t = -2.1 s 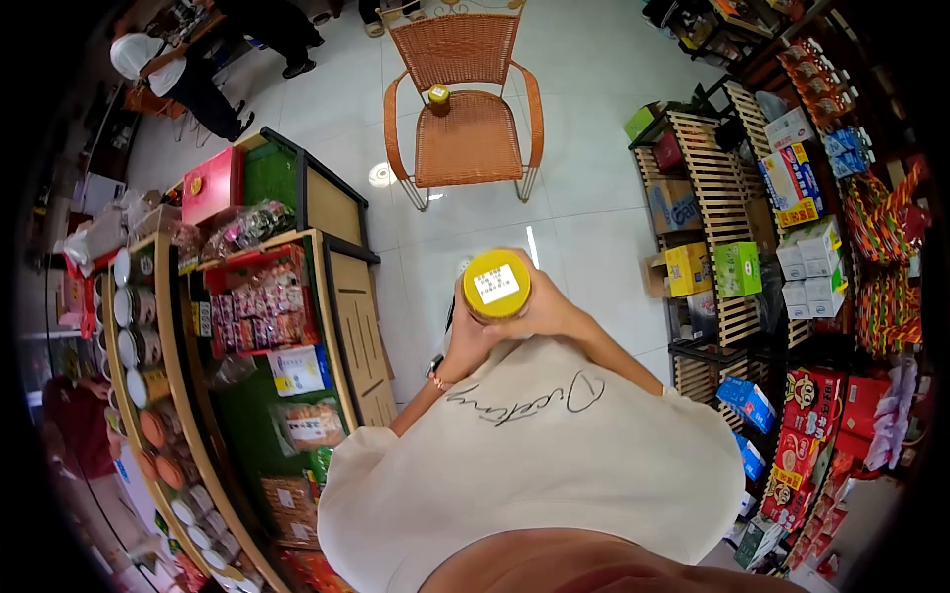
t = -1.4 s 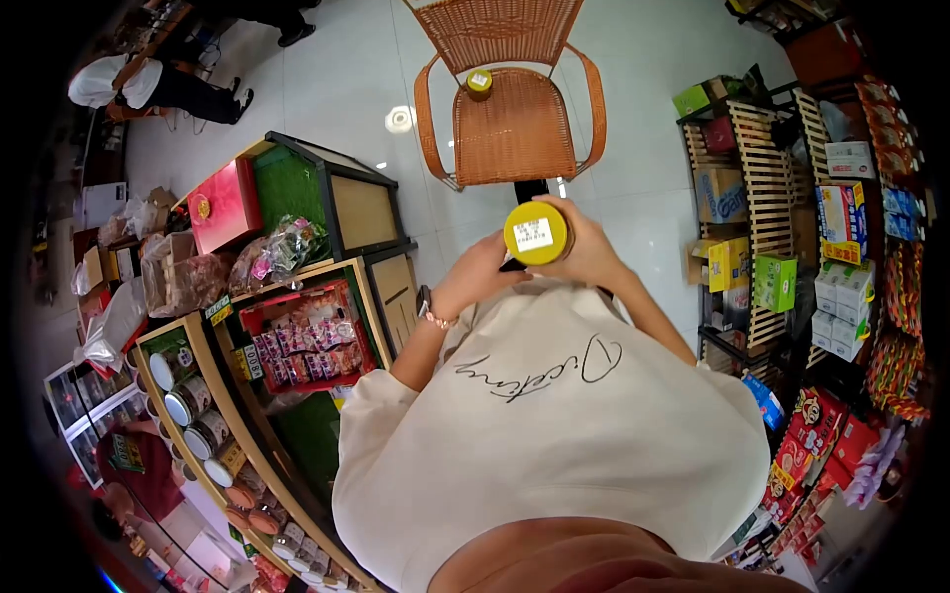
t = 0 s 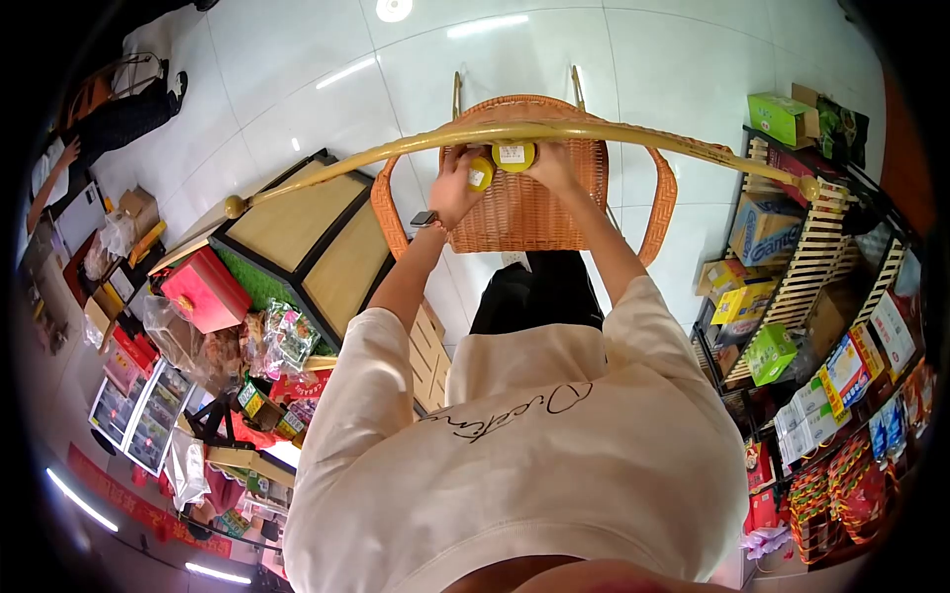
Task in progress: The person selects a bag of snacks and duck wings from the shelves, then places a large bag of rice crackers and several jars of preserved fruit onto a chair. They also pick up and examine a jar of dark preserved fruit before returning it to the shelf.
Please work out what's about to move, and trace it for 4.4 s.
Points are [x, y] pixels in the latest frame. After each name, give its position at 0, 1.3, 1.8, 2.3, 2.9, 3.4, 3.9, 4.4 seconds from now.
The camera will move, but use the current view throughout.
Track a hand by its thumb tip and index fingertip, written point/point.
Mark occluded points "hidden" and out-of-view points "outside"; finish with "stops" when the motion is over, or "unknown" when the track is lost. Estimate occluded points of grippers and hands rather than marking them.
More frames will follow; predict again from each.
left hand: [482, 187]/[479, 149] [467, 215]/[445, 177] [461, 305]/[451, 294] [492, 390]/[489, 382] [548, 424]/[547, 418] [520, 448]/[522, 441] [556, 439]/[558, 433] [555, 470]/[556, 464]
right hand: [516, 161]/[526, 130] [548, 187]/[565, 132] [557, 218]/[562, 200] [489, 309]/[484, 298] [466, 397]/[467, 391] [442, 422]/[443, 418] [455, 459]/[454, 456] [487, 479]/[488, 478]

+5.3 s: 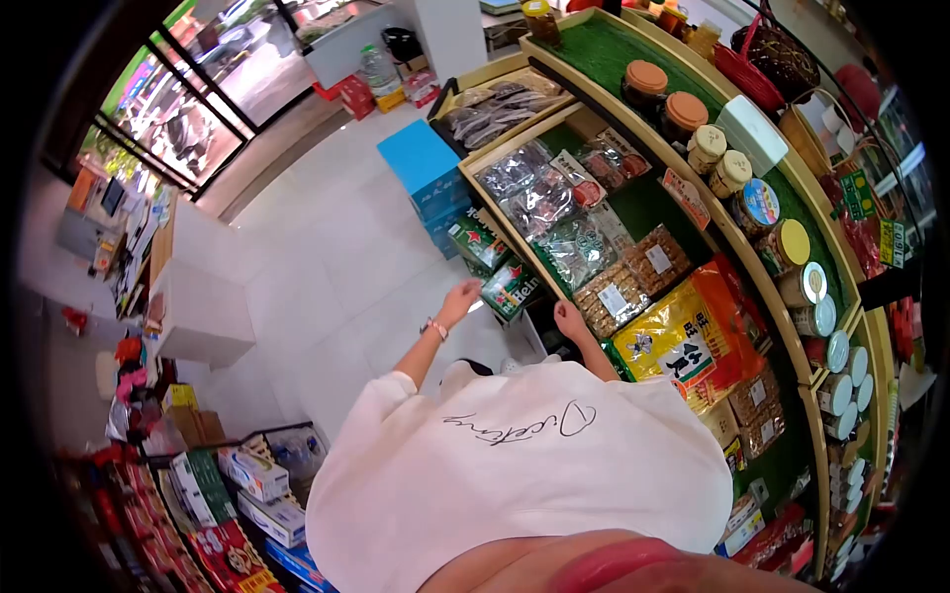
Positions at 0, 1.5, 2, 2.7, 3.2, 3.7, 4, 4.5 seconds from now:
yellow-lidded jar of preserved fruit: [540, 21] [539, 89] [346, 480] outside outside outside hidden hidden
left hand: [478, 291]/[479, 284] [496, 84]/[545, 49] [318, 394]/[410, 462] outside outside outside unknown
right hand: [557, 313]/[557, 314] [499, 105]/[561, 111] [322, 393]/[382, 491] outside outside outside unknown

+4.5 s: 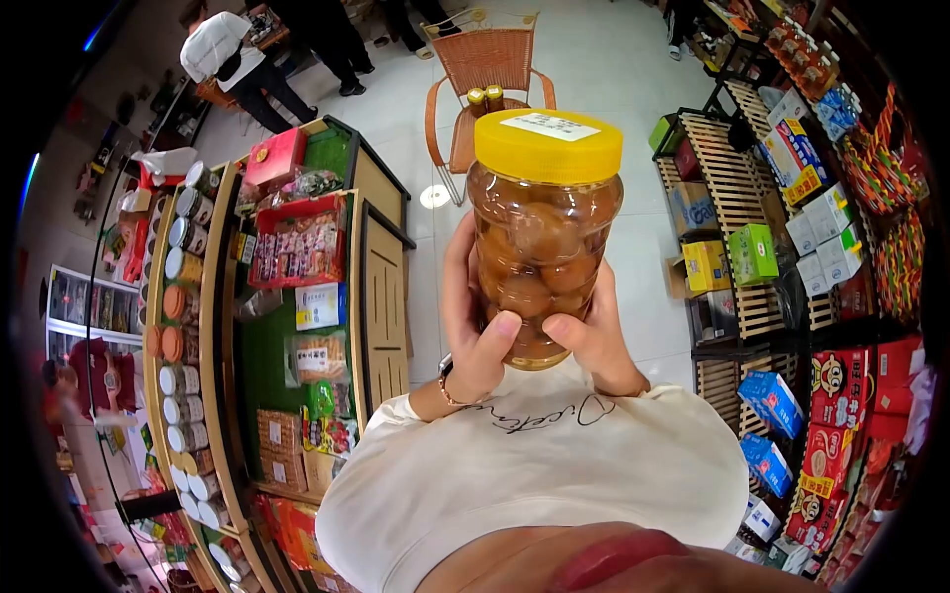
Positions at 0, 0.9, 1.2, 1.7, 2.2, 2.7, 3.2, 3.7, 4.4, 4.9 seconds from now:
yellow-lidded jar of preserved fruit: [542, 230] [490, 29] [491, 55] [489, 83] [487, 112] stops
left hand: [509, 313]/[471, 213] [470, 15]/[462, 7] [486, 32]/[476, 20] [493, 69]/[481, 64] [494, 104]/[478, 103] [494, 100]/[478, 99] [496, 101]/[472, 97] [476, 118]/[466, 124] [451, 158]/[451, 162] [462, 250]/[458, 254]
right hand: [540, 321]/[547, 207] [468, 40]/[495, 21] [476, 65]/[497, 45] [494, 85]/[495, 67] [495, 86]/[500, 86] [501, 99]/[509, 102] [500, 90]/[507, 97] [505, 103]/[508, 108] [451, 138]/[449, 143] [435, 214]/[427, 227]

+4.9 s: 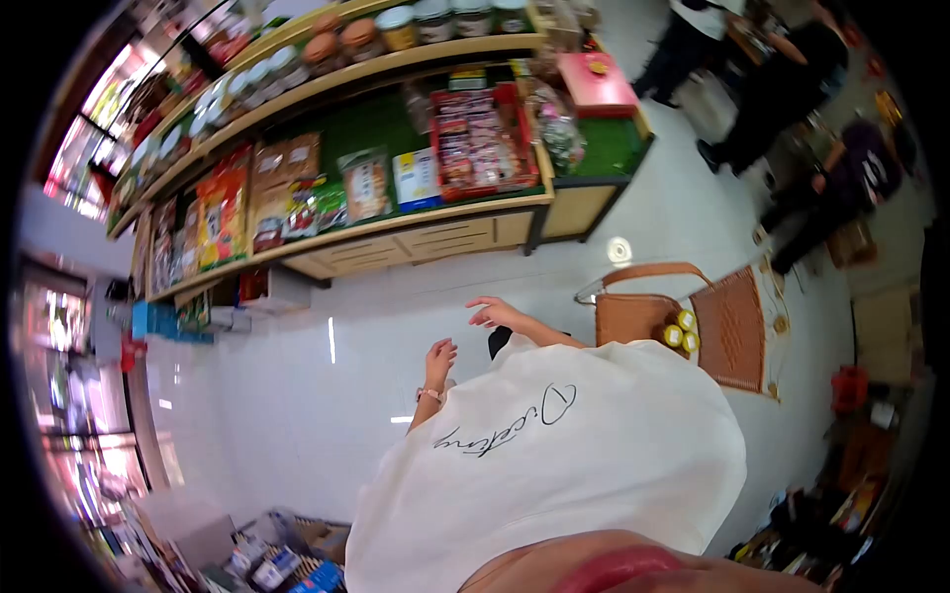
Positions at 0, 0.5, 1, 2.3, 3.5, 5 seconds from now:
dark jar with orange lid: hidden hidden hidden [107, 213] [101, 211] [81, 314]
left hand: [451, 344]/[452, 338] [329, 324]/[331, 320] [261, 345]/[264, 344] [149, 283]/[151, 281] [106, 207]/[100, 203] [67, 311]/[77, 285]
right hand: [481, 316]/[469, 307] [338, 302]/[330, 302] [267, 332]/[263, 337] [159, 276]/[158, 276] [121, 234]/[120, 230] [90, 335]/[97, 313]

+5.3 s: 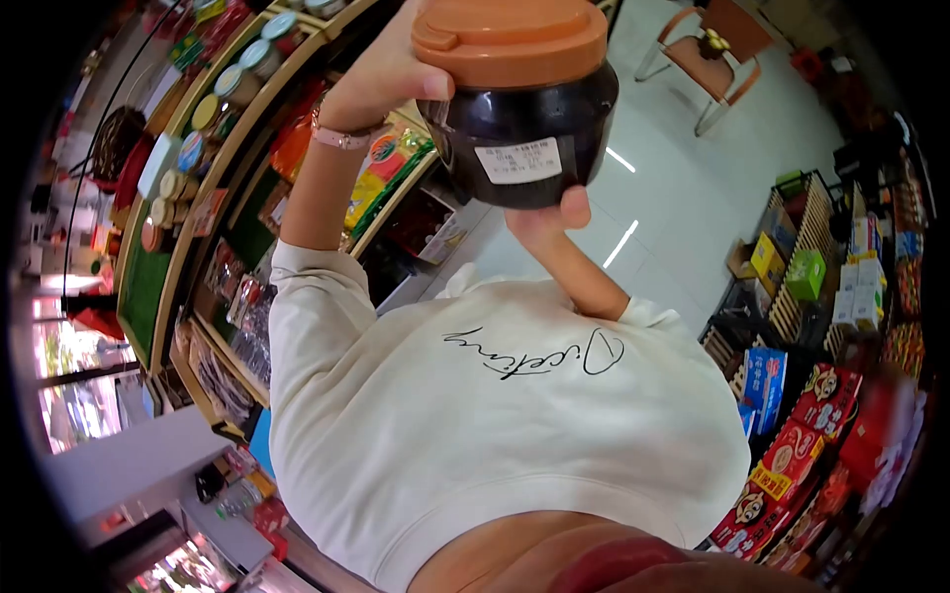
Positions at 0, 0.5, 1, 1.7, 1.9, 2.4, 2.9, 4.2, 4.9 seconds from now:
dark jar with orange lid: [517, 101] [657, 6] outside outside outside [728, 3] [707, 29] [695, 37] [695, 37]
left hand: [495, 61]/outside outside outside outside outside outside [710, 32]/[712, 24] [718, 36]/[716, 28] [718, 33]/[716, 25]
right hand: [573, 189]/[535, 105] [711, 30]/outside outside outside outside [734, 15]/[723, 9] [730, 51]/[723, 52] [721, 38]/[727, 47] [720, 39]/[727, 41]

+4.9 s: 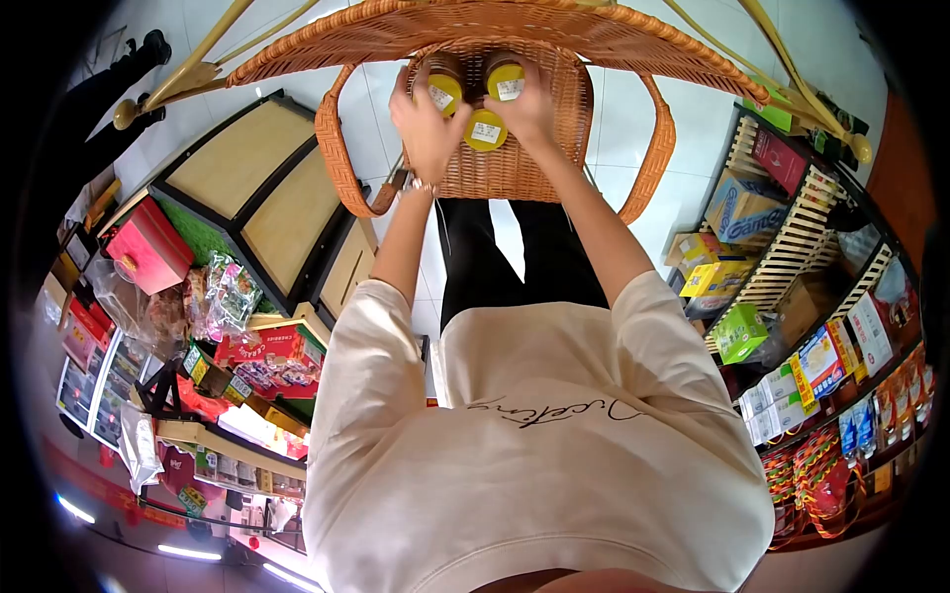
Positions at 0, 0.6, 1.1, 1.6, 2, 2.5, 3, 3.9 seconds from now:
yellow-lidded jar of preserved fruit: [506, 79] [481, 74] [490, 80] [489, 81] [489, 81] [489, 81] hidden hidden
left hand: [467, 105]/[430, 73] [490, 152]/[477, 110] [493, 150]/[474, 109] [495, 176]/[464, 145] [465, 278]/[453, 267] [482, 364]/[477, 353] [574, 399]/[573, 392] [499, 495]/[496, 491]
right hand: [488, 100]/[515, 60] [473, 98]/[480, 52] [521, 74]/[526, 58] [560, 95]/[544, 96] [542, 163]/[544, 155] [508, 224]/[514, 211] [523, 387]/[520, 379] [487, 493]/[488, 490]

